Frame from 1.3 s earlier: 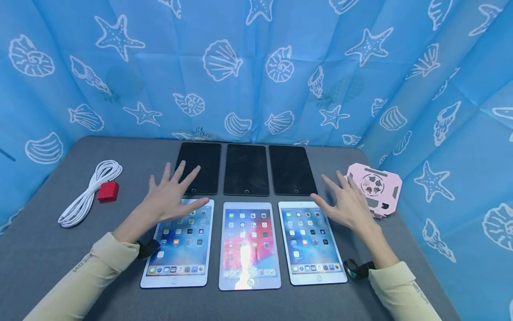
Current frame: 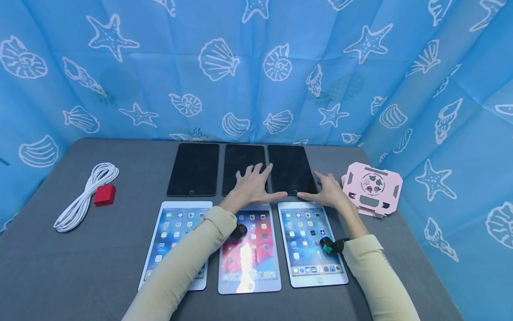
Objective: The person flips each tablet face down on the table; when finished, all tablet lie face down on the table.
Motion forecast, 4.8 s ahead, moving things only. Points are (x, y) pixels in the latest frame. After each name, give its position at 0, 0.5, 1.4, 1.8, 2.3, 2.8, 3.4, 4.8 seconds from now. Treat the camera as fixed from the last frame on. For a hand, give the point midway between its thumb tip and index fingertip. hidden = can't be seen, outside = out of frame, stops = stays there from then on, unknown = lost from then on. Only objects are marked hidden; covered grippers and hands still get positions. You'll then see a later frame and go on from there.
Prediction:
space gray tablet with black front: (291, 170) (291, 170) (293, 167) (296, 162) (299, 159) (291, 158) (284, 159) (274, 160)
left hand: (283, 179) (286, 181) (288, 180) (291, 179) (300, 180) (300, 158) (292, 158) (274, 161)
right hand: (313, 182) (310, 186) (313, 182) (316, 174) (318, 166) (305, 165) (293, 174) (288, 185)

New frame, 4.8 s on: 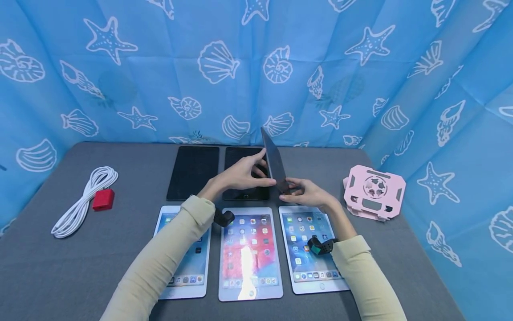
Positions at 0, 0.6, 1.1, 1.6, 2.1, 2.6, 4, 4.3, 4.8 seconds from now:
space gray tablet with black front: (275, 163) (278, 167) (287, 169) (293, 172) stops
left hand: (274, 164) (272, 170) (279, 176) (285, 181) (285, 182) (285, 184) (238, 173) (231, 177) (233, 182)
right hand: (289, 187) (294, 187) (304, 188) (311, 189) (312, 188) (312, 188) (266, 174) (265, 178) (267, 186)

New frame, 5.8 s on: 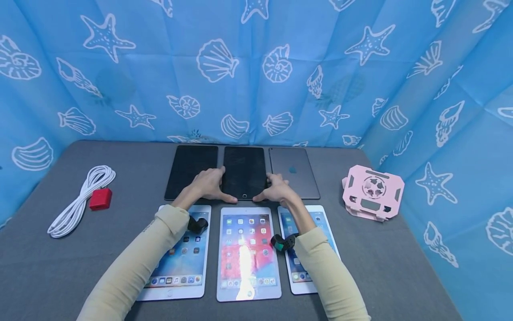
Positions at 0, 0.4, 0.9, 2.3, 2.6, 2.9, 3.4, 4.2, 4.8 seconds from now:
space gray tablet with black front: (244, 173) (245, 172) (245, 172) (257, 164) (261, 162) (264, 162) (267, 159) (261, 161) (249, 160)
left hand: (235, 184) (235, 183) (236, 183) (250, 187) (255, 185) (259, 187) (266, 190) (268, 157) (254, 156)
right hand: (266, 185) (266, 183) (266, 183) (274, 171) (279, 169) (280, 168) (281, 165) (269, 164) (253, 175)

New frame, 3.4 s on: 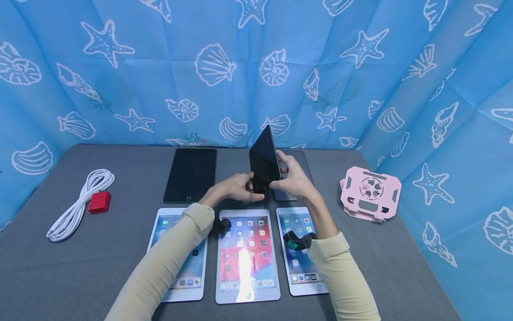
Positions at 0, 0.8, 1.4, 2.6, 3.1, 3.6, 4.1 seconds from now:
space gray tablet with black front: (265, 161) (259, 163) (247, 162) (240, 165) (242, 167) (242, 170) (242, 173)
left hand: (264, 192) (266, 158) (252, 158) (234, 167) (233, 173) (231, 178) (230, 183)
right hand: (278, 167) (267, 166) (251, 177) (250, 186) (254, 187) (258, 188) (261, 188)

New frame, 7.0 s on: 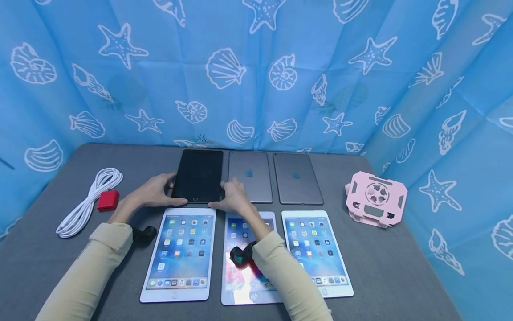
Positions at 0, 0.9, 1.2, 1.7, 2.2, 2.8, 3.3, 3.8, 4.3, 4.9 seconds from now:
space gray tablet with black front: (199, 176) (199, 175) (199, 173) (205, 169) (212, 165) (220, 160) (221, 159) (211, 161) (203, 162) (198, 164)
left hand: (185, 186) (187, 186) (188, 185) (196, 184) (205, 183) (217, 183) (221, 171) (210, 159) (199, 164) (189, 167)
right hand: (220, 192) (221, 191) (216, 189) (220, 179) (225, 174) (229, 168) (224, 167) (211, 175) (210, 185) (209, 189)

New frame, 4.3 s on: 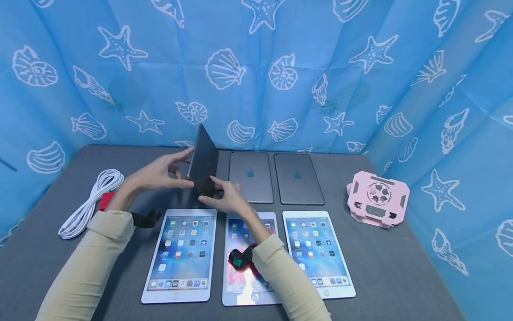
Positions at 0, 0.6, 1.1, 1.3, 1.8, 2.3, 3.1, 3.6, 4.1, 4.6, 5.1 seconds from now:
space gray tablet with black front: (204, 162) (198, 165) (198, 168) (200, 170) (201, 174) stops
left hand: (199, 165) (189, 167) (185, 174) (184, 178) (186, 185) (186, 186) (226, 191) (261, 206) (280, 215) (294, 222) (293, 233)
right hand: (210, 186) (210, 190) (212, 190) (214, 190) (217, 193) (218, 194) (239, 191) (271, 198) (301, 209) (324, 218) (325, 219)

